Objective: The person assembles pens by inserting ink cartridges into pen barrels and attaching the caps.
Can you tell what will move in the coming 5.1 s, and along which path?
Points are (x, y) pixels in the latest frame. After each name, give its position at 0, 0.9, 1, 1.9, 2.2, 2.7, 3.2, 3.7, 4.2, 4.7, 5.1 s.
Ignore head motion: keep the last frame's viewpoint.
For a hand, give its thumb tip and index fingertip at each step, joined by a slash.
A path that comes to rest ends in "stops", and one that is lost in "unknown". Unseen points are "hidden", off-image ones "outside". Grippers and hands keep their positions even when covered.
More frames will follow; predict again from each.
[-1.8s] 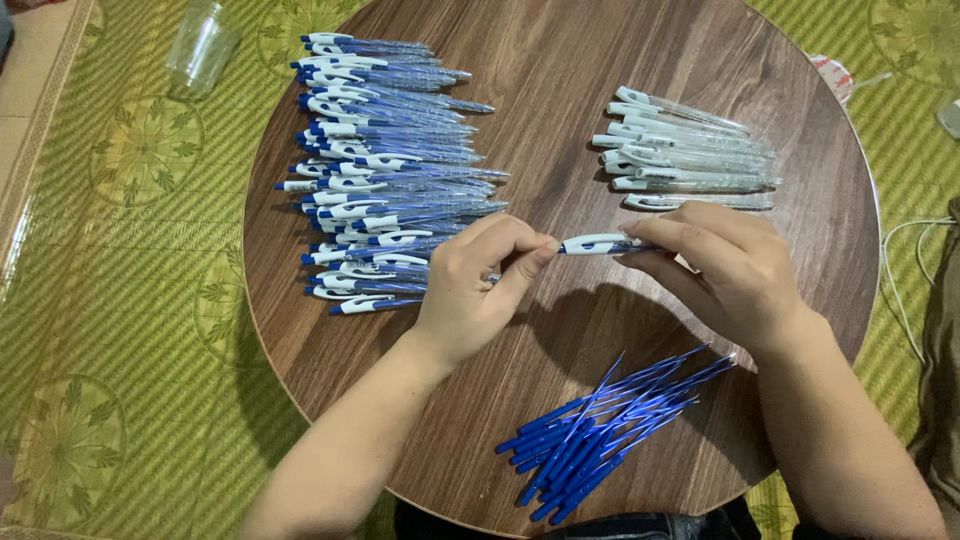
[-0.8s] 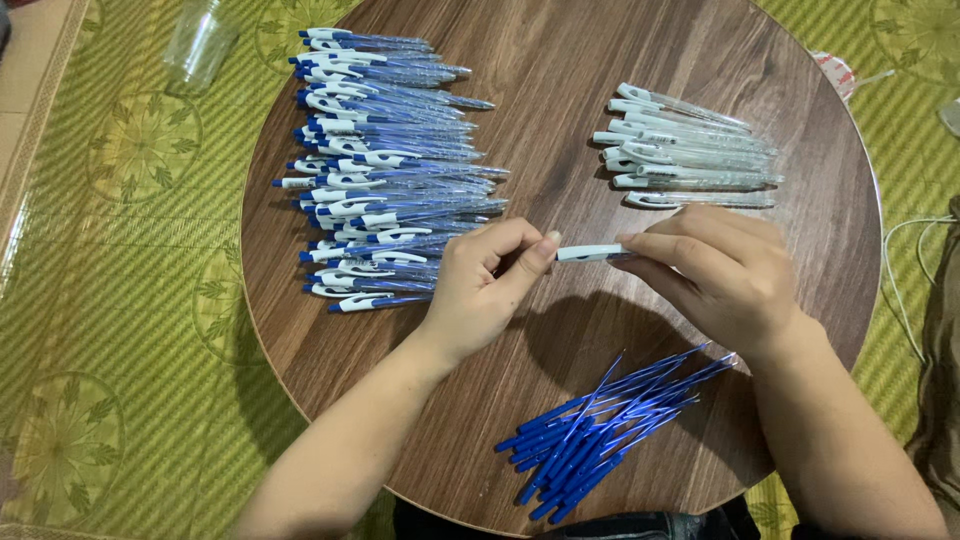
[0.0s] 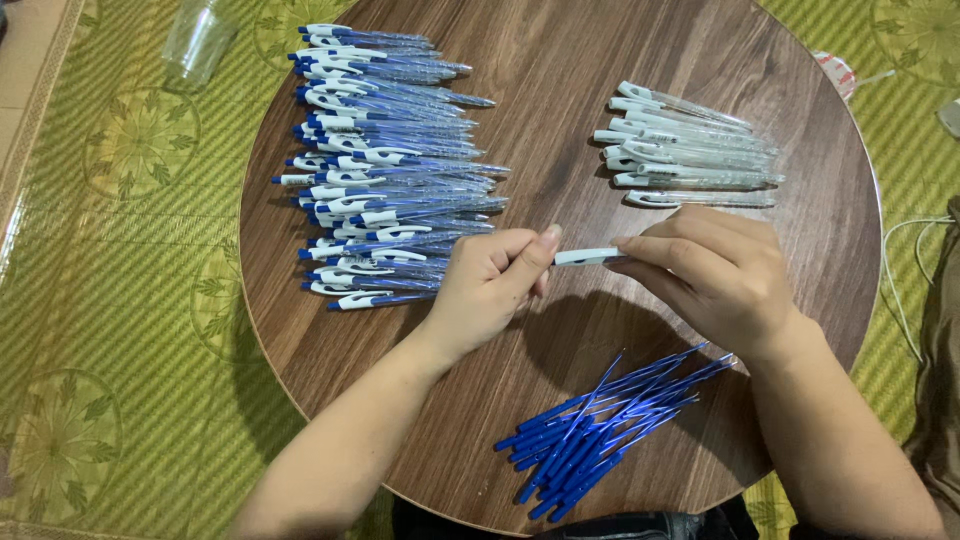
white-and-clear pen with blue button: (630, 252) (416, 154) (403, 151) stops
clear pen barrel with white clip: (699, 198) (699, 198) (699, 198) (702, 211) (703, 211) (702, 210) (701, 196) (657, 226) (655, 227) (639, 245) (637, 252)
blue ink cartridge with plunger: hidden hidden hidden hidden hidden (590, 363) (537, 232) (555, 248) (580, 227) hidden hidden
blue ink cartridge with plunger: hidden hidden hidden hidden hidden (603, 359) (584, 333) stops
blue ink cartridge with plunger: hidden hidden hidden hidden (619, 360) (626, 353) (618, 333) stops
left hand: (555, 235)/(544, 295) (390, 174)/(382, 146) (360, 162)/(358, 139) (563, 446)/(547, 414) (550, 390)/(547, 375) (553, 370)/(544, 365) (508, 246)/(503, 247) (519, 250)/(528, 251) (521, 238)/(530, 212) (563, 248)/(580, 216) (567, 254)/(584, 223)
right hand: (610, 264)/(623, 247) (667, 192)/(675, 154) (691, 176)/(690, 148) (691, 227)/(677, 205) (693, 227)/(678, 205) (693, 231)/(683, 209) (691, 190)/(682, 189) (632, 234)/(632, 220) (630, 237)/(620, 208) (608, 249)/(603, 229) (616, 260)/(599, 237)

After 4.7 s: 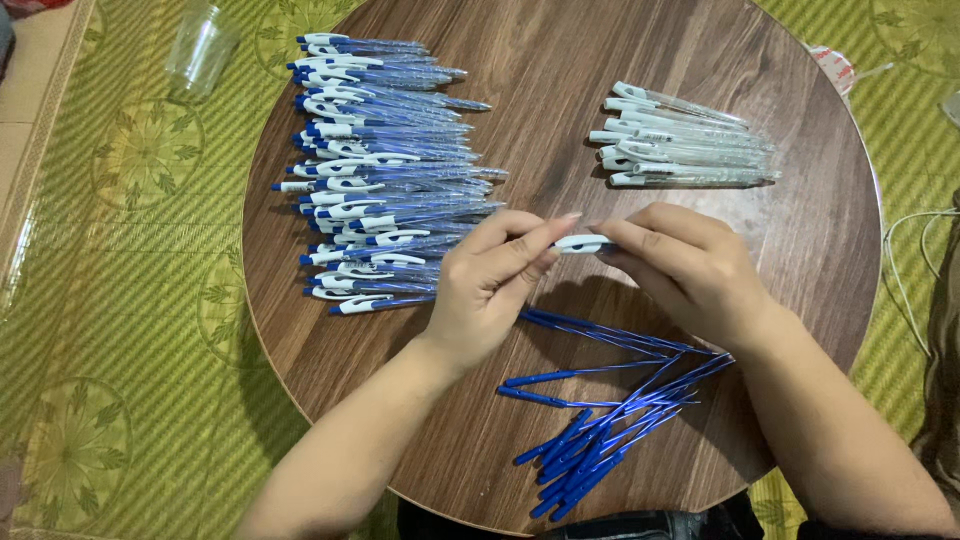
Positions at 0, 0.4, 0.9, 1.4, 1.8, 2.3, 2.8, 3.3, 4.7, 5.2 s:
clear pen barrel with white clip: (630, 245) (629, 252) (627, 247) (438, 146) (378, 143) (381, 143) hidden hidden hidden hidden
clear pen barrel with white clip: hidden hidden hidden hidden hidden (683, 162) (680, 189) (691, 204) (711, 187) (652, 222)
clear pen barrel with white clip: hidden hidden hidden (684, 181) (684, 181) (684, 181) (676, 246) (679, 257) stops
clear pen barrel with white clip: hidden hidden hidden hidden hidden (686, 171) (690, 210) (705, 227) stops
blue ink cartridge with plunger: (582, 334) (582, 334) (582, 334) (582, 334) (582, 334) (582, 334) (578, 339) (579, 335) (526, 214) (549, 235)
left hand: (555, 249)/(571, 217) (558, 255)/(575, 224) (554, 244)/(564, 227) (336, 143)/(358, 140) (276, 140)/(293, 130) (310, 140)/(310, 128) (529, 345)/(518, 320) (528, 321)/(511, 310) (479, 223)/(479, 212) (508, 236)/(507, 230)
right hand: (602, 249)/(596, 229) (609, 260)/(592, 237) (607, 247)/(600, 228) (654, 198)/(655, 163) (663, 195)/(659, 162) (702, 175)/(694, 138) (699, 194)/(679, 177) (700, 204)/(693, 193) (681, 197)/(690, 177) (618, 235)/(621, 214)

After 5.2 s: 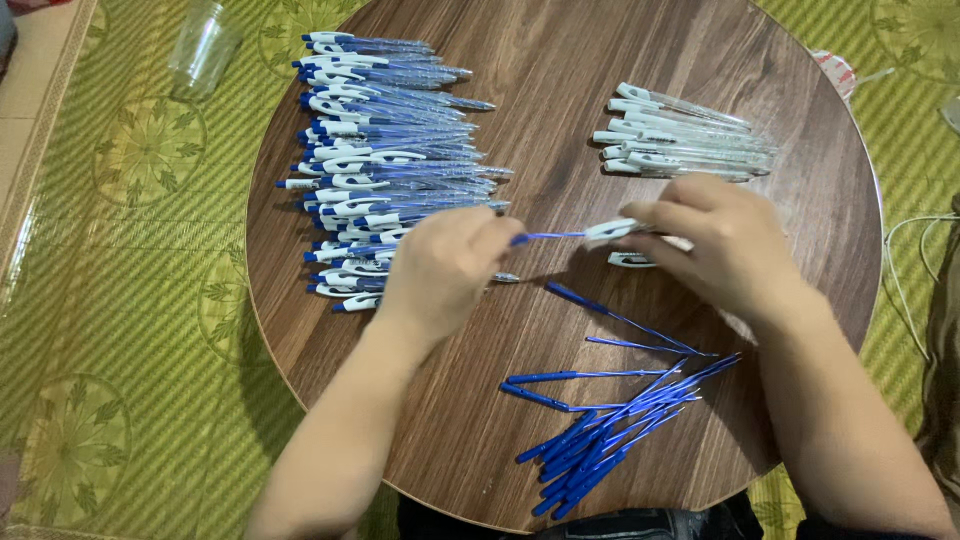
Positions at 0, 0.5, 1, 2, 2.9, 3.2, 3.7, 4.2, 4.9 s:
clear pen barrel with white clip: (657, 224) (658, 220) (641, 234) (624, 242) (626, 259) (626, 243) (632, 250) (629, 257) (629, 247)
blue ink cartridge with plunger: (555, 235) (586, 217) (595, 235) hidden hidden hidden hidden hidden hidden
left hand: (513, 236)/(512, 230) (518, 239)/(521, 219) (542, 245)/(544, 236) (551, 257)/(543, 234) (552, 257)/(558, 240) (534, 238)/(544, 227) (564, 249)/(558, 238) (568, 254)/(561, 257) (548, 227)/(542, 263)
right hand: (622, 236)/(626, 215) (617, 233)/(609, 211) (608, 238)/(595, 219) (605, 246)/(599, 229) (586, 257)/(579, 243) (604, 250)/(594, 215) (600, 256)/(604, 232) (600, 264)/(591, 241) (610, 240)/(605, 236)

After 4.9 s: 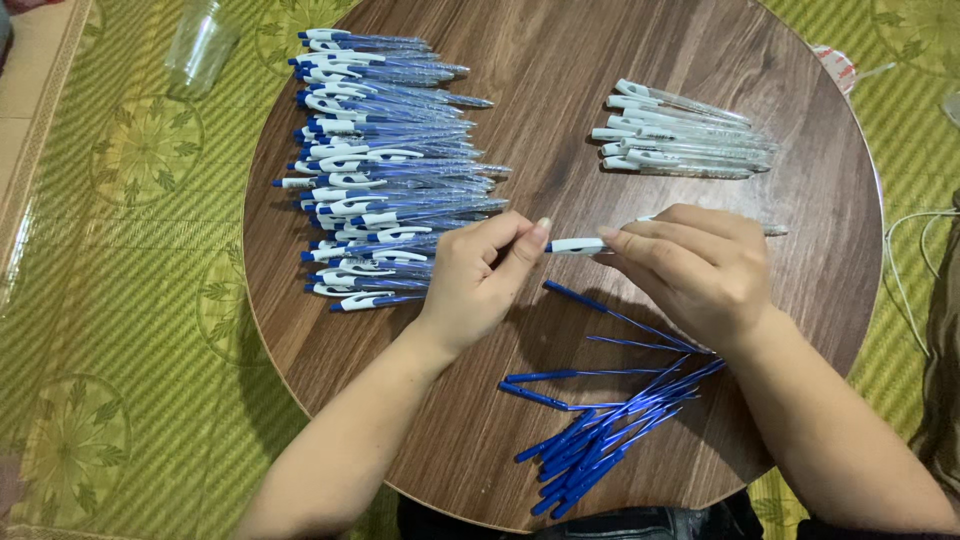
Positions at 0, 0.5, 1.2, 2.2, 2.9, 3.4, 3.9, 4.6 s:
clear pen barrel with white clip: (624, 246) (605, 234) (386, 152) (531, 158) stops
clear pen barrel with white clip: (681, 256) (681, 256) (681, 256) (718, 198) (643, 242) (636, 234) (632, 243) (627, 247)
blue ink cartridge with plunger: (621, 318) (621, 318) (621, 318) (586, 233) (584, 240) (599, 229) hidden hidden
left hand: (542, 226)/(538, 262) (529, 213)/(529, 247) (266, 134)/(288, 164) (527, 238)/(509, 235) (540, 245)/(530, 237) (542, 233)/(540, 230) (549, 248)/(554, 243) (555, 236)/(545, 261)
right hand: (605, 239)/(600, 235) (600, 244)/(589, 215) (664, 190)/(665, 155) (725, 211)/(705, 195) (638, 244)/(615, 229) (640, 245)/(632, 204) (630, 251)/(626, 221) (622, 249)/(626, 235)

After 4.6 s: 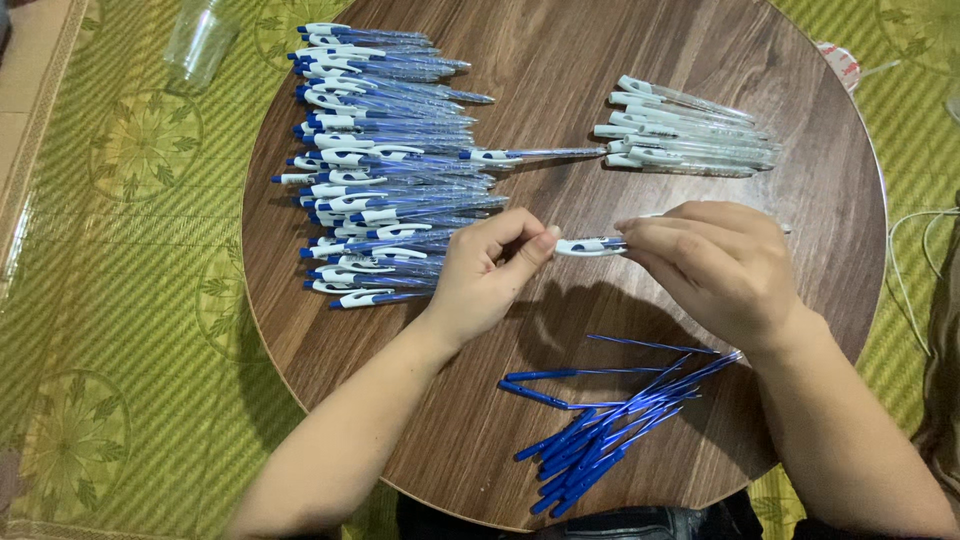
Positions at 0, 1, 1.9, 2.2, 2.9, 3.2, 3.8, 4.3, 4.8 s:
clear pen barrel with white clip: (534, 154) (534, 154) (534, 154) (534, 154) (534, 154) (534, 154) (534, 154) (509, 156) (508, 158)
clear pen barrel with white clip: (630, 246) (632, 246) (623, 250) (623, 251) (498, 167) (405, 149) (406, 153) hidden hidden
clear pen barrel with white clip: hidden hidden hidden hidden (678, 167) (678, 167) (678, 167) (684, 196) (702, 192)
left hand: (558, 234)/(547, 260) (548, 251)/(549, 246) (547, 233)/(520, 279) (545, 228)/(533, 289) (432, 178)/(427, 157) (336, 149)/(341, 146) (530, 214)/(515, 154) (521, 192)/(530, 187) (410, 232)/(408, 228)
right hand: (625, 248)/(629, 234) (638, 257)/(632, 205) (616, 268)/(623, 225) (616, 267)/(623, 226) (625, 248)/(626, 169) (627, 238)/(629, 165) (635, 230)/(635, 164) (639, 225)/(639, 163) (578, 179)/(562, 147)

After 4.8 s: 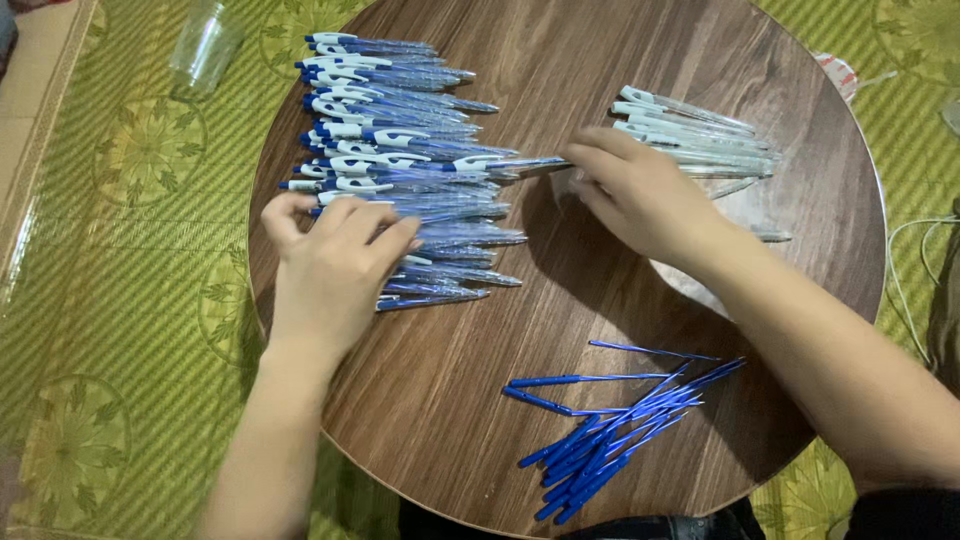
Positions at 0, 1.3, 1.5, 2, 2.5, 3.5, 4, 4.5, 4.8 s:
clear pen barrel with white clip: (513, 164) (445, 141) stops
clear pen barrel with white clip: (702, 197) (688, 203) (682, 203) (699, 280) (764, 335) (714, 334) (658, 371) (654, 385) (649, 380)
blue ink cartridge with plunger: (593, 378) (590, 380) (596, 396) (596, 396) (587, 385) (566, 335) (597, 363) hidden hidden
left hand: (417, 235)/(415, 231) (524, 413)/(523, 379) (527, 382)/(518, 384) (536, 383)/(522, 372) (529, 379)/(505, 367) (496, 344)/(478, 336) (590, 376)/(580, 353) (588, 401)/(591, 387) (584, 382)/(556, 379)
right hand: (581, 184)/(565, 153) (689, 210)/(665, 201) (669, 212)/(674, 214) (676, 289)/(674, 270) (748, 341)/(742, 322) (713, 346)/(692, 325) (651, 387)/(635, 349) (645, 399)/(624, 370) (635, 402)/(613, 365)

